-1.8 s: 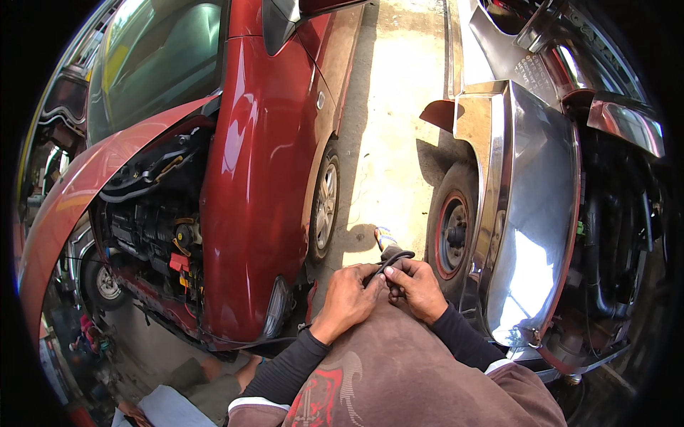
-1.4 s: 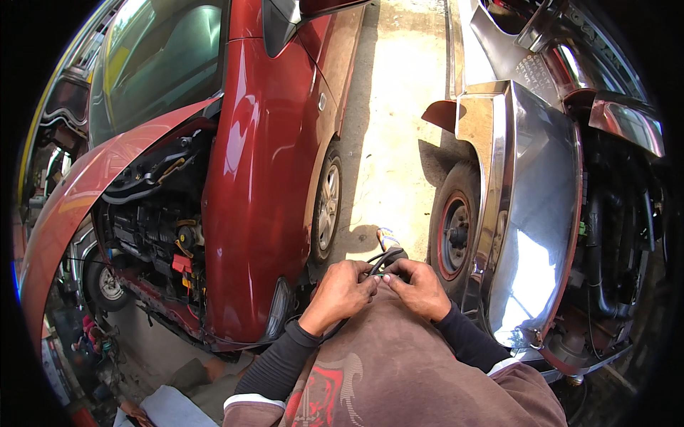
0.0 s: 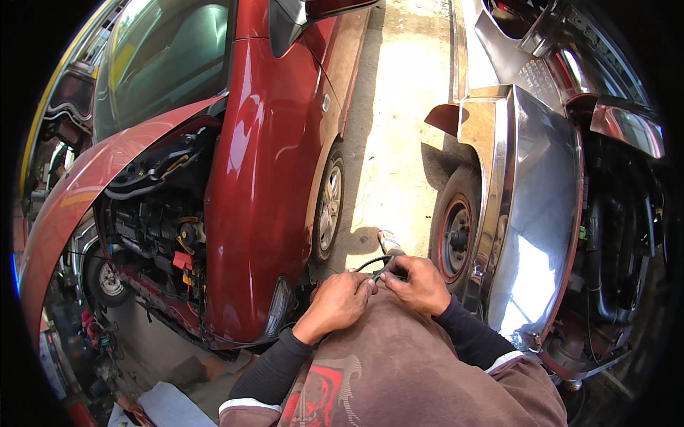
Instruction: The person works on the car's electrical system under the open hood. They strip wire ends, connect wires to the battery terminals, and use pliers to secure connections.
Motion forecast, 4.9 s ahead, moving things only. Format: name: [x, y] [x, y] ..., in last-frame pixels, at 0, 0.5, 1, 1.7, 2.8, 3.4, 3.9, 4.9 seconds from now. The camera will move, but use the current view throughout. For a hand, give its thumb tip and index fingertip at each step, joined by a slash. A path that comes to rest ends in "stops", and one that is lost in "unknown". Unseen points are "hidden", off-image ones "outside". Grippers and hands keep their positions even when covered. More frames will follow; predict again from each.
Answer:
long black corrugated wire harness: [374, 263] [373, 272] [365, 264] [352, 263] [200, 175] [215, 194] [183, 162] [183, 262]
yellow and black handled pliers: hidden hidden hidden hidden [107, 292] [107, 292] [107, 292] [142, 191]
left hand: [374, 284]/[368, 289] [370, 289]/[370, 286] [377, 286]/[375, 282] [356, 269]/[362, 276] [176, 257]/[173, 254] [195, 307]/[186, 305] [217, 280]/[186, 271] [207, 293]/[207, 278]
right hand: [383, 279]/[391, 275] [379, 284]/[387, 281] [380, 282]/[391, 275] [363, 262]/[362, 259] [300, 61]/[303, 71] [328, 65]/[328, 70] [257, 150]/[267, 158] [181, 165]/[179, 150]

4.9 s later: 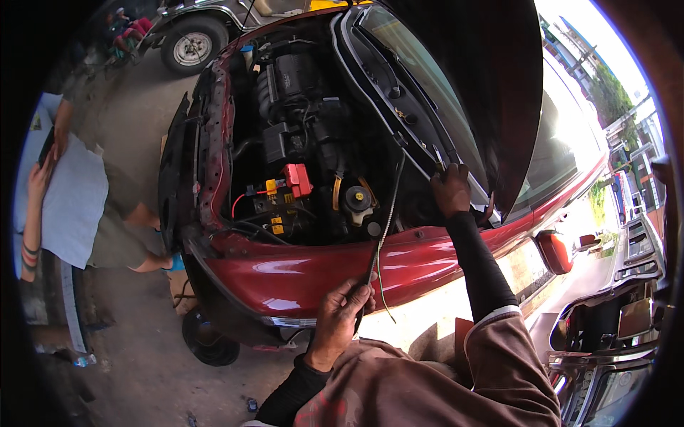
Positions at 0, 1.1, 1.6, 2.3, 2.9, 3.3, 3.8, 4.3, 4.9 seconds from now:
long black corrugated wire harness: [383, 240] [461, 272] [447, 262] [439, 261] [295, 118] [303, 131] [418, 203] [396, 224] [396, 224]
yellow and black handled pliers: [439, 163] [436, 357] [420, 369] [430, 154] [433, 157] [437, 164] stops
left hand: [367, 287]/[375, 276] [423, 341]/[426, 336] [413, 343]/[407, 340] [398, 369]/[405, 359] [150, 145]/[156, 108] [196, 194]/[205, 178] [366, 302]/[363, 296] [296, 246]/[298, 241] [267, 232]/[273, 225]
right hand: [431, 178]/[442, 171] [415, 356]/[424, 348] [417, 369]/[426, 362] [430, 167]/[438, 152] [438, 166]/[446, 151] [351, 223]/[356, 214] [458, 224]/[455, 212] [300, 223]/[320, 223] [313, 232]/[315, 223]

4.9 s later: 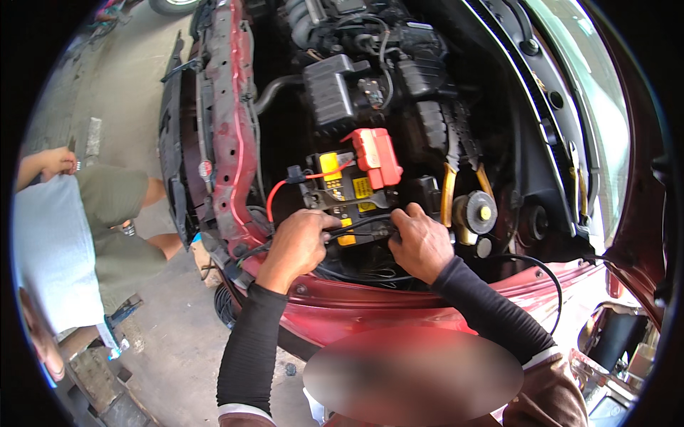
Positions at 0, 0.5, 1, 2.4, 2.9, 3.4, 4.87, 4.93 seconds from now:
long black corrugated wire harness: [513, 257] [405, 279] [367, 247] [410, 269] [427, 253] [440, 262] [413, 268] [413, 268]
short black corrugated battery lead: [363, 222] [335, 224] [341, 214] [369, 234] [344, 192] [394, 222] [389, 248] [390, 249]
small black relay: hidden hidden [229, 216] hidden hidden [317, 187] [296, 197] [297, 197]
left hand: [326, 238]/[334, 224] [256, 236]/[253, 208] [241, 212]/[228, 200] [297, 204]/[299, 186] [307, 203]/[307, 199] [313, 200]/[313, 194] [301, 206]/[292, 190] [300, 206]/[291, 192]
right hand: [396, 238]/[399, 226] [401, 232]/[399, 219] [393, 237]/[393, 229] [383, 223]/[374, 185] [308, 169]/[307, 169] [318, 194]/[321, 175] [311, 202]/[305, 183] [311, 202]/[306, 183]

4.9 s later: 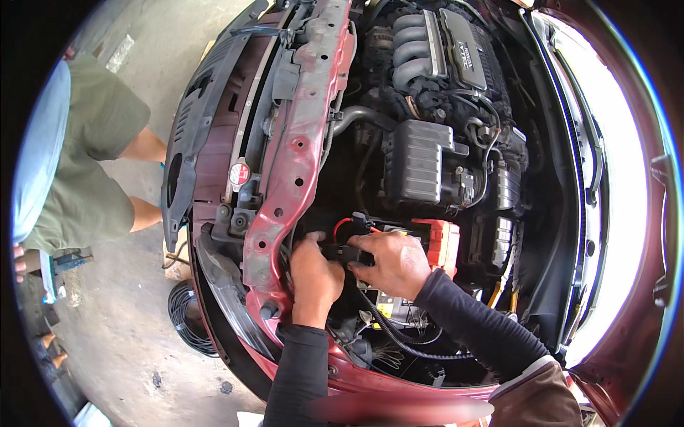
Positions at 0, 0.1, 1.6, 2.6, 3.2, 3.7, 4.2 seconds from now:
short black corrugated battery lead: [422, 342] [422, 342] [409, 341] [402, 352] [401, 348] stops

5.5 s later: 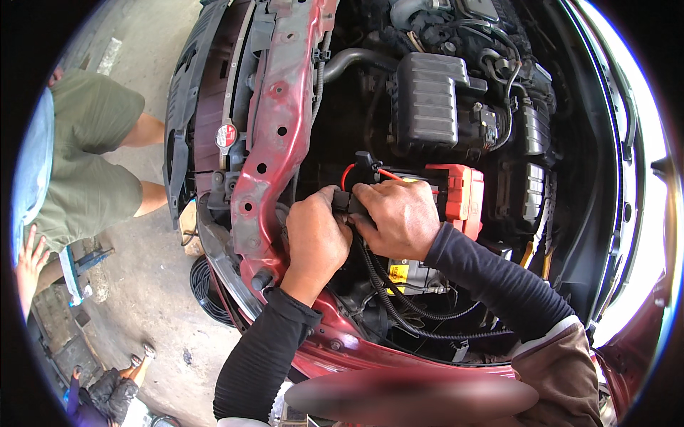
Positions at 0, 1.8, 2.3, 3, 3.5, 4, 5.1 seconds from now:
long black corrugated wire harness: [430, 335] [442, 329] [389, 306] [437, 320] [432, 334] stops
short black corrugated battery lead: [419, 313] [428, 310] [404, 307] [399, 273] [452, 273] [394, 278] [414, 278]
left hand: [340, 215]/[340, 201] [328, 194]/[318, 194] [350, 243]/[322, 214] [355, 264]/[357, 249] [373, 286]/[386, 269] [346, 267]/[365, 254] [384, 277]/[397, 265]
right hand: [361, 219]/[365, 196] [412, 244]/[405, 207] [419, 322]/[427, 308] [422, 284]/[415, 264] [439, 328]/[433, 313] [420, 284]/[413, 266] [435, 285]/[426, 270]

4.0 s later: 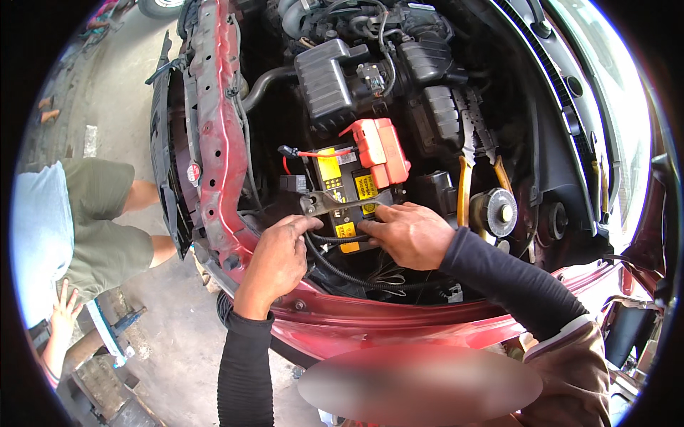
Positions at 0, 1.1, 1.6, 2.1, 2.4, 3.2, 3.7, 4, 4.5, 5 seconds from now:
yellow and black handled pliers: [600, 178] [600, 178] [600, 178] [600, 178] [600, 178] [609, 178] [412, 229] [415, 230] [424, 231] [408, 245]
short black corrugated battery lead: [347, 239] [369, 235] [384, 233] [388, 232] [374, 226] [385, 215] [373, 197] [381, 204] [388, 201] [380, 222]
left hand: [301, 241]/[316, 226] [338, 241]/[348, 227] [369, 245]/[370, 232] [380, 245]/[374, 234] [370, 234]/[369, 226] [379, 225]/[378, 221] [366, 211]/[369, 203] [380, 220]/[378, 209] [343, 217]/[332, 199] [297, 194]/[296, 174]
right hand: [378, 240]/[367, 226] [395, 237]/[380, 225] [418, 240]/[397, 210] [418, 249]/[409, 230] [413, 257]/[409, 241] [598, 176]/[609, 169] [434, 261]/[437, 242] [421, 258]/[435, 243] [426, 249]/[443, 242] [414, 262]/[425, 254]

